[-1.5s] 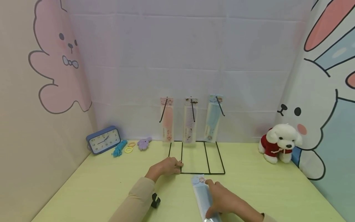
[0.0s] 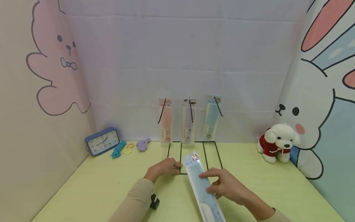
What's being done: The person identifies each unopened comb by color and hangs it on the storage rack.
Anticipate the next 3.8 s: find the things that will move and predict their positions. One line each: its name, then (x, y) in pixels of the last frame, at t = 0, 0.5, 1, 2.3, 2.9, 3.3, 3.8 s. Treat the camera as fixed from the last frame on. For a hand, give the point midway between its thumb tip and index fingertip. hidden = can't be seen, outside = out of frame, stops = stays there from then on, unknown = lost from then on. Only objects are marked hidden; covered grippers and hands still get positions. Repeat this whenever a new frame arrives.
packaged blue comb: (203, 188) (206, 166) (220, 152) (217, 132) (214, 125) (214, 123) (212, 121)
right hand: (201, 183) (210, 161) (225, 149) (221, 128) (218, 122) (219, 122) unknown

